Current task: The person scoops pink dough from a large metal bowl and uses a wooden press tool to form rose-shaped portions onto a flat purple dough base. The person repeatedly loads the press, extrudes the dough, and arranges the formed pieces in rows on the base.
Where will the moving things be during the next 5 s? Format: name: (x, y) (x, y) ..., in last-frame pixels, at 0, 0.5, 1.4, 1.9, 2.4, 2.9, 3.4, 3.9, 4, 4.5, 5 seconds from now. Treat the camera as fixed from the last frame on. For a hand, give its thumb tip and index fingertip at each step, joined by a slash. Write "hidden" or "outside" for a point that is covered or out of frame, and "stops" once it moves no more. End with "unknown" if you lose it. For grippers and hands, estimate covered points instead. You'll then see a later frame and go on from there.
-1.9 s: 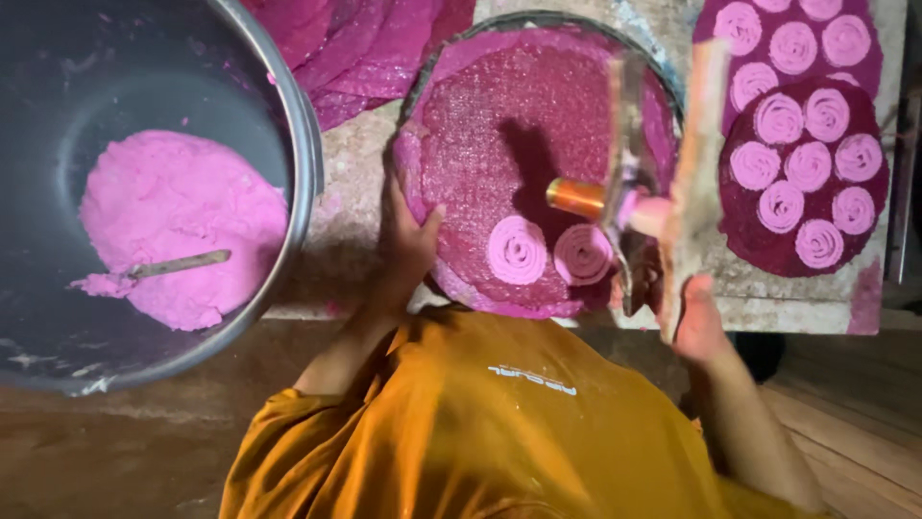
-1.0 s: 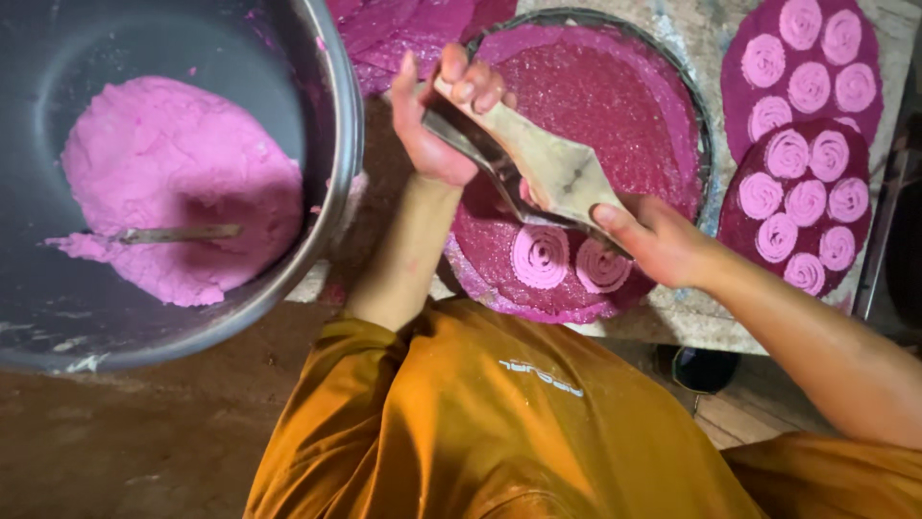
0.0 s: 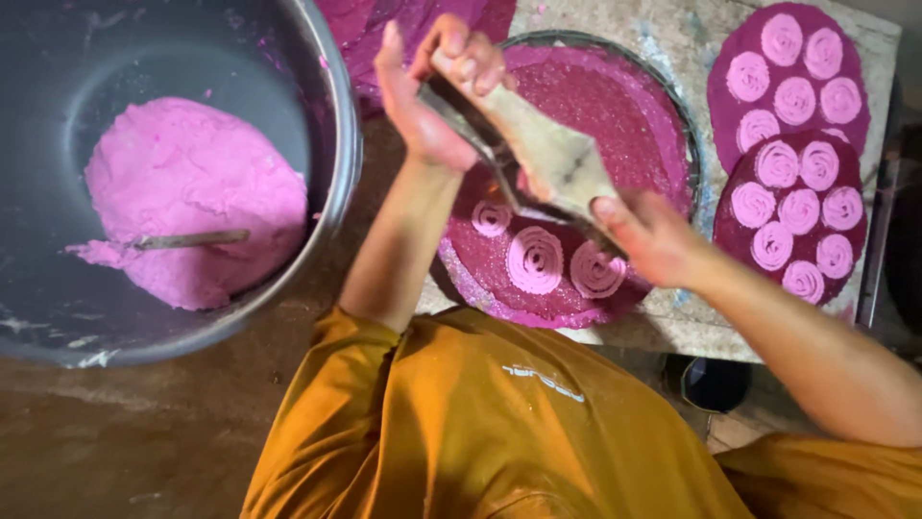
wooden dough press with copper nozzle: (547, 163) (560, 152) (599, 156) (629, 129) (679, 213) (713, 226) (716, 229) (671, 197) (660, 195) (563, 191) (535, 174)
round tray lined with purple mats: (559, 177) (559, 177) (559, 177) (559, 177) (559, 177) (559, 177) (559, 177) (574, 192) (571, 194) (565, 181) (565, 181)
left hand: (385, 28)/(448, 54) (406, 11)/(464, 42) (514, 114)/(534, 112) (487, 161)/(489, 138) (456, 224)/(455, 208) (437, 237)/(454, 214) (448, 240)/(467, 211) (462, 161)/(452, 131) (460, 195)/(443, 169) (424, 69)/(487, 89) (396, 72)/(438, 108)
right hand: (603, 205)/(601, 237) (612, 189)/(609, 213) (654, 193)/(633, 211) (667, 188)/(631, 197) (708, 294)/(641, 257) (735, 302)/(662, 264) (738, 303)/(664, 266) (714, 260)/(637, 260) (705, 257)/(632, 265) (614, 210)/(597, 255) (583, 200)/(578, 189)

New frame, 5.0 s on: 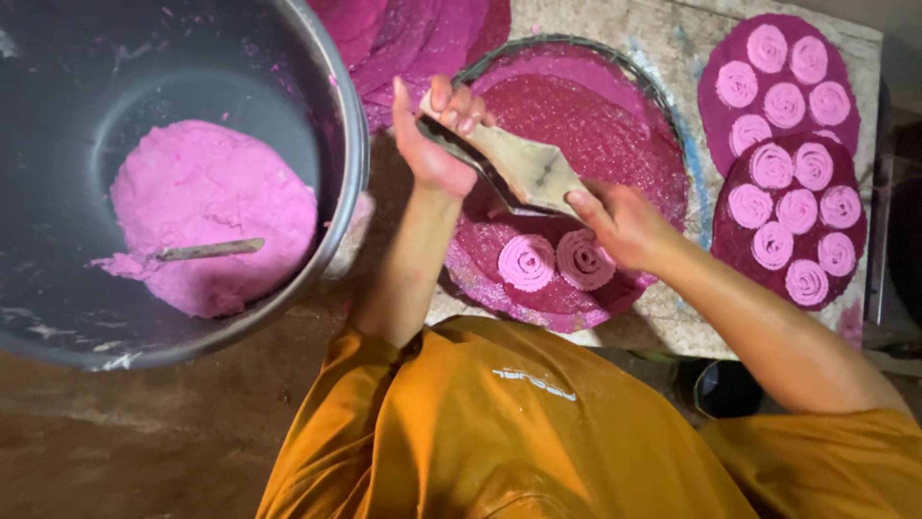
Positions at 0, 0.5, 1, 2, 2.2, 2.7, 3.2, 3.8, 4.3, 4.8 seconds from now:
wooden dough press with copper nozzle: (526, 173) (538, 163) (542, 154) (563, 175) (588, 157) (631, 163) (678, 171) (683, 197) (683, 203) (661, 203)
left hand: (394, 85)/(433, 115) (403, 59)/(447, 92) (410, 48)/(454, 81) (447, 71)/(477, 104) (478, 33)/(509, 67) (549, 211)/(550, 203) (541, 152)/(542, 146) (538, 169)/(544, 161) (494, 159)/(499, 150) (461, 196)/(463, 185)
right hand: (572, 196)/(569, 189) (585, 187)/(584, 184) (593, 178)/(588, 175) (621, 194)/(621, 223) (645, 182)/(646, 216) (684, 204)/(667, 235) (721, 224)/(674, 238) (710, 257)/(656, 255) (707, 263)/(652, 265) (684, 265)/(632, 268)

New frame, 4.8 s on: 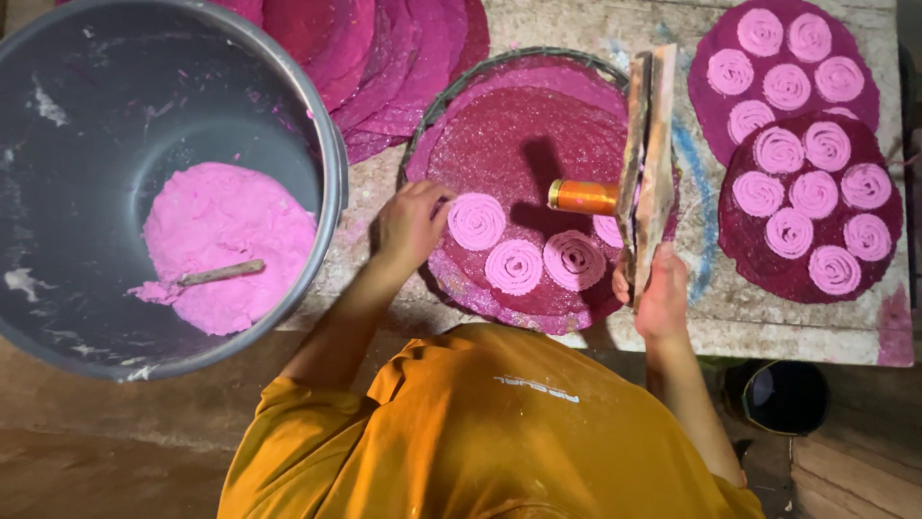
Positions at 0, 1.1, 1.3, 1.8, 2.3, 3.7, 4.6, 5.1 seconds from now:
wooden dough press with copper nozzle: (644, 187) (646, 190) (627, 177) (417, 457) (213, 399) outside outside outside
flat wooden stick spatula: (220, 272) (220, 272) (220, 272) (220, 272) (220, 272) hidden (103, 305) (55, 305)
left hand: (449, 206)/(450, 196) (435, 217)/(453, 199) (445, 215)/(466, 173) (420, 381)/(443, 382) (329, 350)/(340, 339) outside outside outside
right hand: (674, 246)/(627, 257) (671, 254)/(625, 264) (636, 249)/(616, 240) (473, 464)/(434, 382) (279, 492)/(281, 440) (153, 333)/(144, 317) (38, 356)/outside outside

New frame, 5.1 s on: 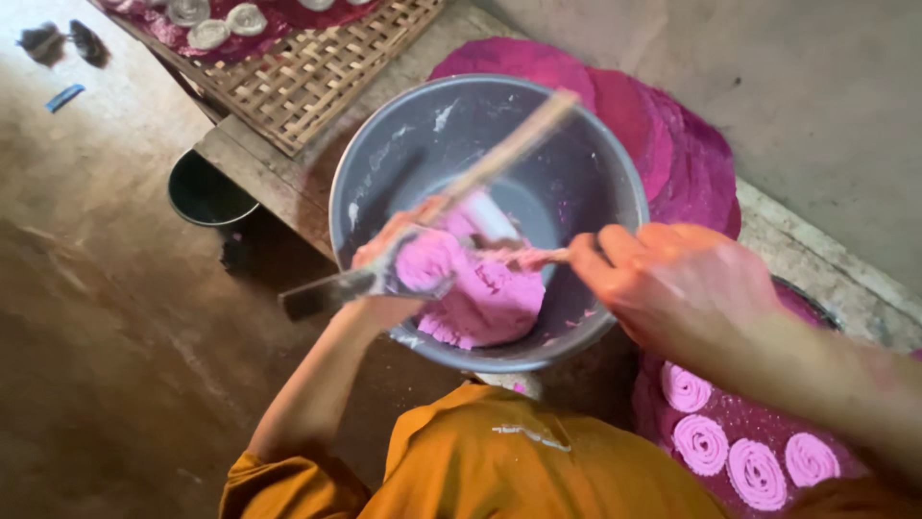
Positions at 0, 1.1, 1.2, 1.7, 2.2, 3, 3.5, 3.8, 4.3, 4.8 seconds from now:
wooden dough press with copper nozzle: (425, 248) (411, 197) (406, 186) (467, 208) (753, 389) outside (867, 408) (884, 390) (918, 389) outside
flat wooden stick spatula: (526, 257) (503, 227) (488, 243) (487, 260) (487, 277) stops
left hand: (457, 262)/(446, 213) (442, 212)/(405, 168) (435, 199)/(363, 142) (473, 253)/(483, 230) (722, 398)/(722, 369) (891, 311)/outside (798, 294)/(813, 303) (808, 266)/(828, 279) (842, 256)/(867, 272) (809, 388)/(817, 361)
right hand: (625, 274)/(601, 252) (519, 251)/(507, 219) (502, 260)/(496, 225) (570, 227)/(546, 168) (849, 451)/(919, 449) outside/(915, 518) (918, 481)/(881, 516) outside/(896, 494) outside outside

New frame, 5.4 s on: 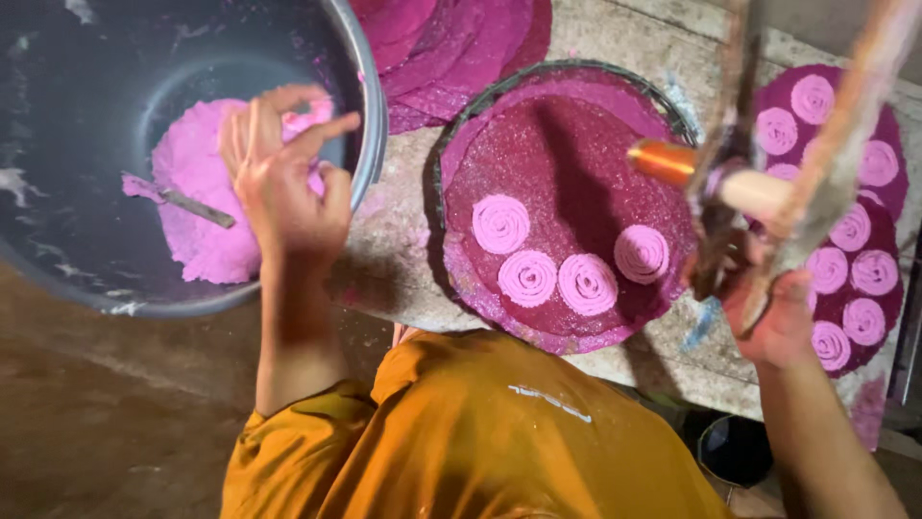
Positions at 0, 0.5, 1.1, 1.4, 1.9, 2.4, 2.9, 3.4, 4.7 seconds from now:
wooden dough press with copper nozzle: (749, 195) (619, 211) (601, 193) (627, 201) (626, 201) (606, 196) (609, 162) (689, 209) (773, 317)
left hand: (326, 165)/(360, 125) (516, 105)/(547, 99) (503, 68)/(523, 80) (520, 78)/(544, 88) (523, 74)/(547, 84) (505, 61)/(527, 75) (515, 14)/(544, 31) (604, 57)/(644, 66) (580, 185)/(588, 172)
right hand: (798, 283)/(725, 233) (686, 252)/(648, 285) (647, 239)/(633, 260) (674, 242)/(653, 262) (676, 241)/(657, 281) (654, 238)/(640, 287) (646, 211)/(638, 249) (735, 257)/(704, 291) (777, 384)/(724, 332)

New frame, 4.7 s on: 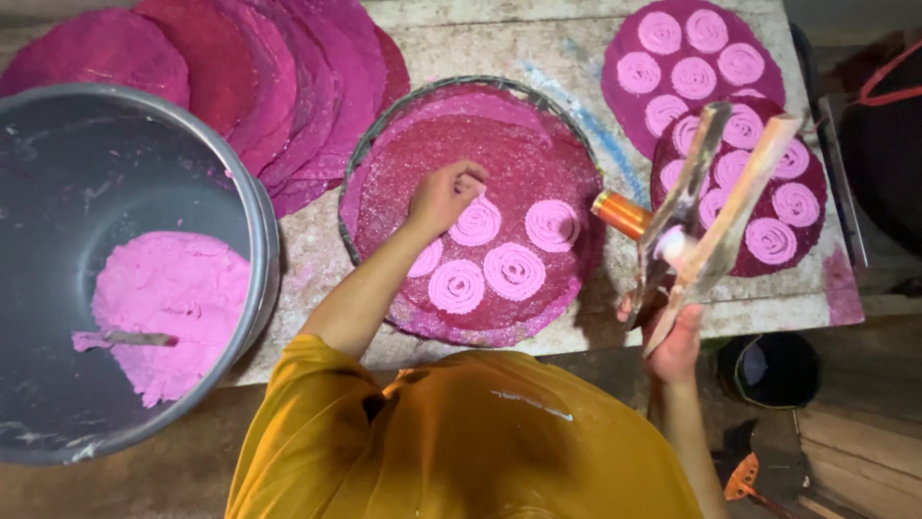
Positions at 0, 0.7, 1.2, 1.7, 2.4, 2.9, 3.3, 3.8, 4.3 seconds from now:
wooden dough press with copper nozzle: (681, 248) (691, 271) (673, 266) (661, 271) (655, 266) (647, 253) (563, 224) (444, 231) (409, 236)
round tray lined with purple mats: (471, 211) (471, 211) (471, 211) (471, 211) (471, 211) (475, 218) (490, 224) (473, 232) (473, 232)
left hand: (481, 191)/(484, 177) (486, 193)/(493, 185) (524, 217)/(531, 211) (484, 197)/(490, 191) (447, 198)/(463, 191) (382, 187)/(355, 161) (393, 262)/(347, 237) (296, 173)/(335, 189) (260, 181)/(304, 195)
right hand: (704, 308)/(651, 277) (704, 330)/(658, 302) (688, 326)/(644, 299) (677, 325)/(632, 307) (670, 321)/(623, 305) (671, 311)/(614, 297) (611, 267)/(568, 282) (500, 243)/(517, 265) (462, 253)/(480, 261)

